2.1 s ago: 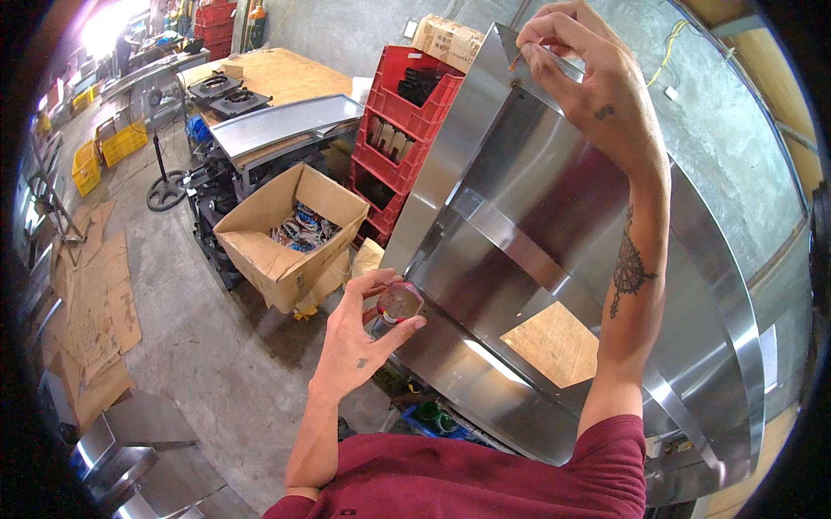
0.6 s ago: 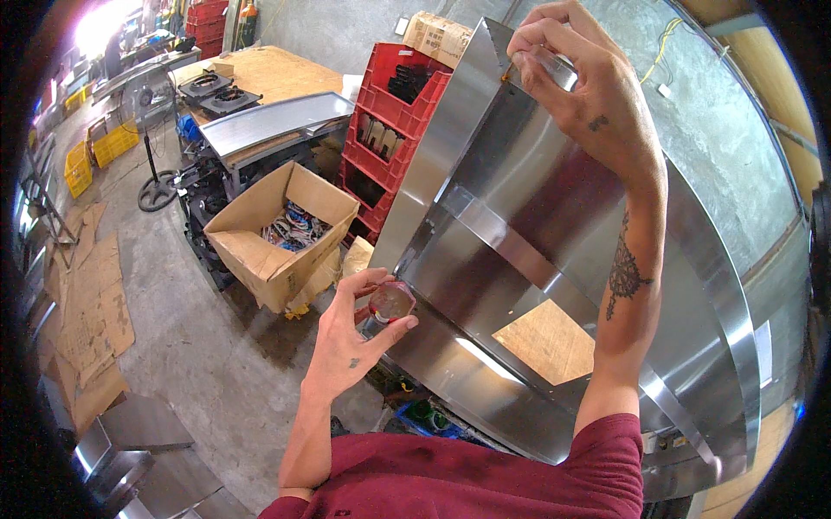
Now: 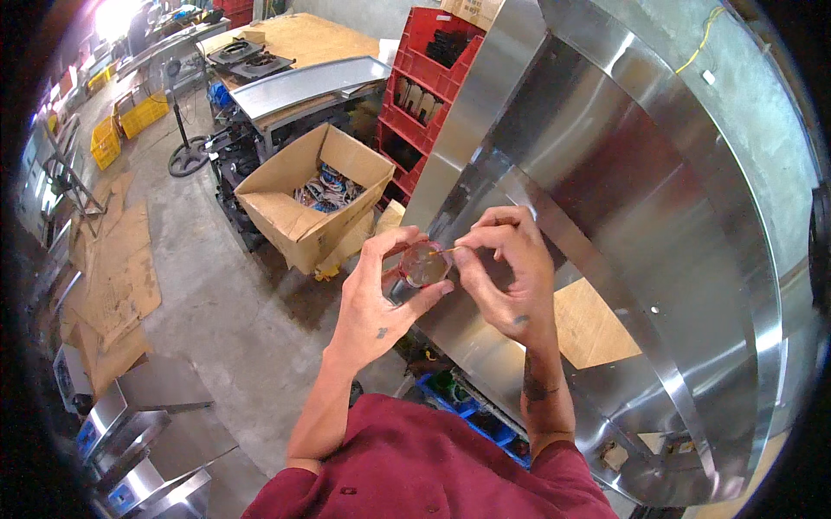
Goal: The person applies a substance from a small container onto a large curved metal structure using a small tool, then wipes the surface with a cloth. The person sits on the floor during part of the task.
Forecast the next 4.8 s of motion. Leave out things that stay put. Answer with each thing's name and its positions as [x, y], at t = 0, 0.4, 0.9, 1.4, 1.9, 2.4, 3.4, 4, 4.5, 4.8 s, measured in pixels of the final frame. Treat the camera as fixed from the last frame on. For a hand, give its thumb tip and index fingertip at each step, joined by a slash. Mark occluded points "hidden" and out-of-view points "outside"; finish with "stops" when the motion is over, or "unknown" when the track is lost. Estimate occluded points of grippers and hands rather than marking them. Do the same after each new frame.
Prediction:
small clear plastic cup: [423, 265] [424, 266] [409, 263] [403, 264] [402, 266] [401, 268] [403, 273] [496, 298] [601, 449] [614, 509]
thin wooden applicator stick: [447, 250] [438, 252] [545, 71] [542, 50] [541, 48] [548, 55] [539, 53] [554, 303] [617, 454] [628, 516]
left hand: [446, 290]/[411, 231] [444, 294]/[412, 235] [432, 285]/[394, 232] [426, 286]/[386, 233] [424, 289]/[386, 235] [424, 290]/[386, 236] [423, 293]/[386, 239] [507, 326]/[499, 276] [590, 465]/[615, 438] outside/[628, 500]
right hand: [461, 255]/[465, 242] [455, 259]/[461, 243] [568, 91]/[562, 88] [562, 71]/[560, 68] [556, 68]/[559, 66] [560, 74]/[561, 72] [548, 69]/[550, 68] [575, 298]/[579, 294] [611, 463]/[621, 460] outside

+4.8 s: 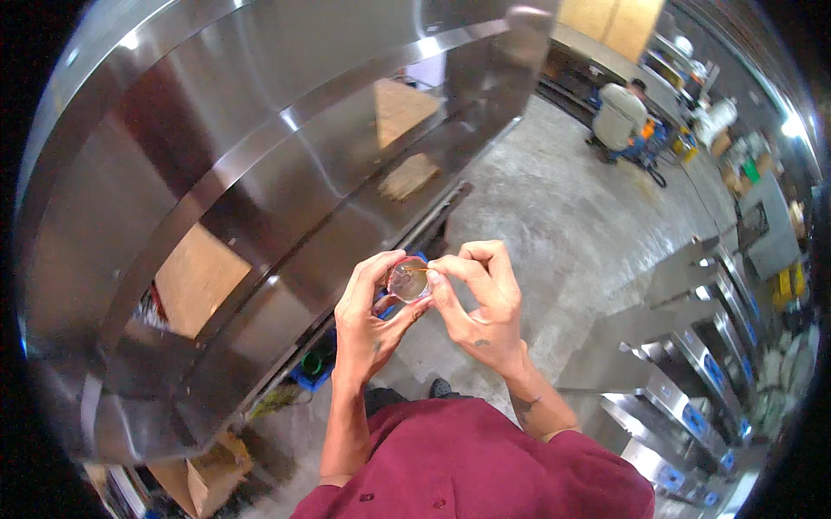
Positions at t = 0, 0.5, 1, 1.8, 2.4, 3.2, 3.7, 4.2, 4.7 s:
small clear plastic cup: [409, 280] [506, 161] [464, 212] [291, 518] [292, 458] [296, 452] stops
thin wooden applicator stick: [421, 270] [535, 143] [473, 182] [208, 438] [194, 429] [193, 431] [192, 430] [192, 432] [199, 441]
left hand: [428, 301]/[400, 252] [518, 179]/[503, 146] [491, 215]/[444, 203] [300, 513]/outside [296, 453]/[285, 455] [298, 446]/[290, 450] stops
right hand: [434, 277]/[437, 265] [547, 148]/[549, 145] [486, 167]/[480, 167] [203, 432]/[205, 430] [190, 429]/[189, 423] [189, 433]/[189, 426] [189, 431]/[189, 424] [189, 435]/[188, 426] [196, 442]/[191, 432]

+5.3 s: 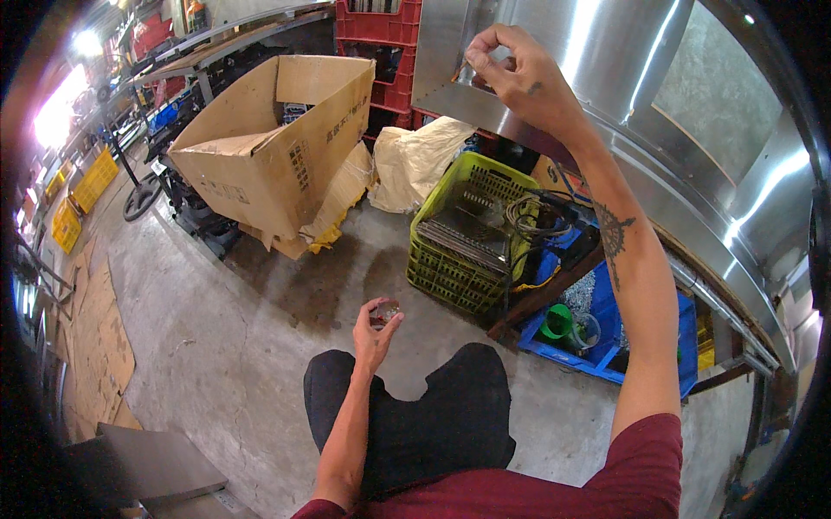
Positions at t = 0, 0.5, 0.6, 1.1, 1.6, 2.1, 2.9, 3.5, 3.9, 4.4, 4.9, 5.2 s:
small clear plastic cup: [386, 313] [387, 313] [388, 313] [385, 303] [395, 293] [385, 297] [381, 301] [395, 313] stops
thin wooden applicator stick: [460, 67] [463, 69] [464, 68] [488, 50] [394, 284] [387, 291] [432, 195] [483, 91] [483, 91] [483, 90] [486, 90] [475, 91]
left hand: [400, 315]/[383, 301] [401, 315]/[384, 300] [402, 315]/[384, 300] [402, 303]/[384, 287] [406, 306]/[387, 273] [398, 309]/[378, 277] [399, 304]/[381, 285] [409, 316]/[394, 301] stops
right hand: [471, 54]/[475, 50] [472, 54]/[474, 53] [471, 54]/[475, 51] [500, 47]/[501, 48] [405, 282]/[406, 272] [400, 294]/[398, 287] [460, 190]/[464, 184] [491, 100]/[504, 88] [486, 98]/[503, 91] [485, 96]/[501, 90] [489, 100]/[505, 90] [485, 101]/[495, 92]

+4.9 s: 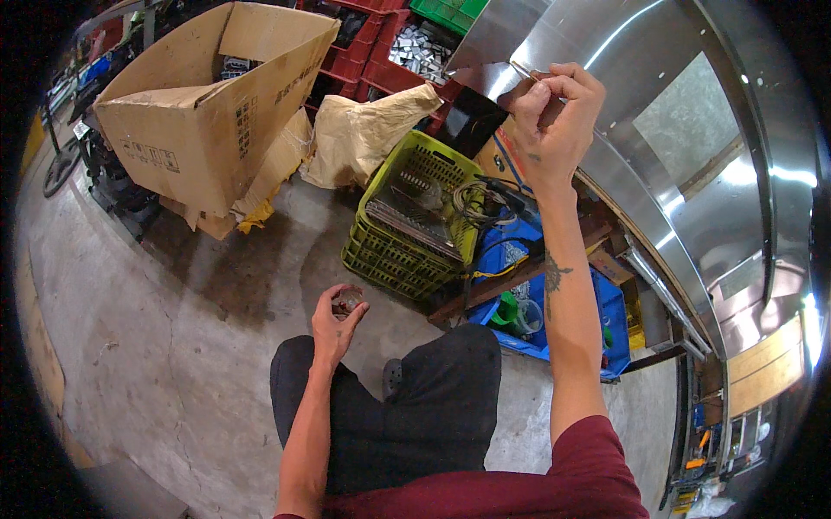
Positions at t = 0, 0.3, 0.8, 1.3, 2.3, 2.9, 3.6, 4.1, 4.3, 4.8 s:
thin wooden applicator stick: [526, 73] [514, 70] [510, 70] [497, 71] [500, 71] [486, 74] [491, 74] [475, 75] stops
right hand: [526, 83]/[547, 79] [520, 83]/[537, 77] [517, 85]/[531, 77] [508, 87]/[520, 75] [508, 86]/[522, 74] [492, 90]/[503, 77] [499, 89]/[509, 77] [487, 89]/[497, 80] stops

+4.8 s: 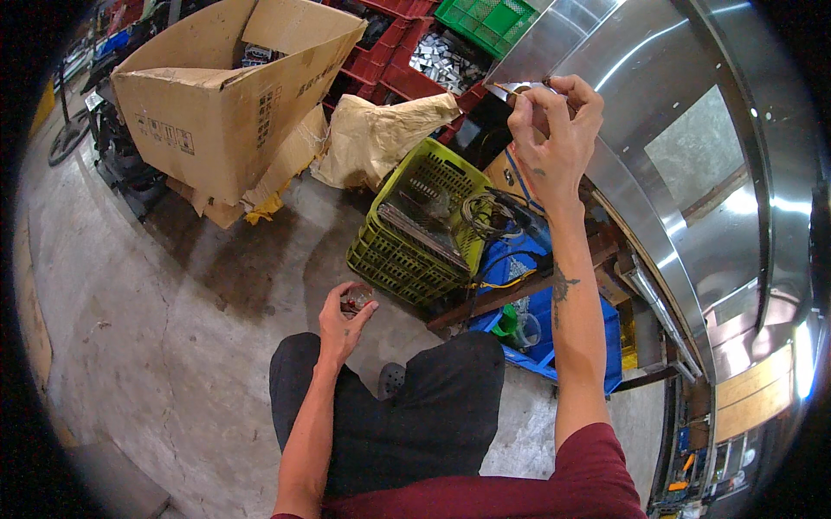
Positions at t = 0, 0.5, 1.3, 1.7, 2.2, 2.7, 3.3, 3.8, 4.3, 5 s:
small clear plastic cup: [356, 300] [356, 300] [358, 301] [355, 302] [354, 303] [355, 303] [507, 353] [686, 385] [752, 433] [752, 409]
thin wooden applicator stick: [506, 91] [513, 96] [496, 92] [500, 94] [499, 94] [498, 103] [695, 261] [758, 372] [764, 436] [761, 409]
left hand: [374, 305]/[353, 285] [373, 304]/[353, 285] [373, 305]/[353, 285] [373, 306]/[352, 286] [372, 307]/[351, 286] [372, 306]/[354, 288] [380, 320]/[359, 292] [691, 406]/[677, 361] [747, 448]/[755, 422] [750, 417]/[755, 404]
right hand: [516, 104]/[526, 95] [521, 108]/[530, 100] [505, 109]/[513, 97] [509, 113]/[518, 100] [505, 117]/[516, 105] [502, 130]/[512, 116] [434, 291]/[444, 268] [756, 393]/[759, 385] unknown

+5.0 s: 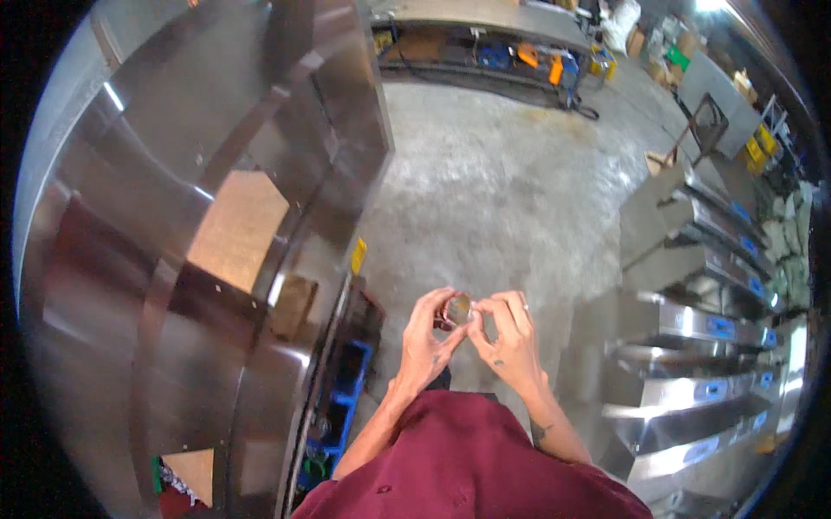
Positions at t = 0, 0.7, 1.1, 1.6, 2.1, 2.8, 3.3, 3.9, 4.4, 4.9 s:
small clear plastic cup: [454, 310] [381, 157] [360, 157] [367, 156] stops
thin wooden applicator stick: [469, 308] outside outside outside outside outside outside outside stops
left hand: [468, 324]/[452, 290] [400, 156]/[372, 149] [378, 151]/[348, 153] [383, 151]/[354, 151] [384, 156]/[355, 154] stops
right hand: [478, 314]/[481, 306] outside outside outside outside outside outside outside stops

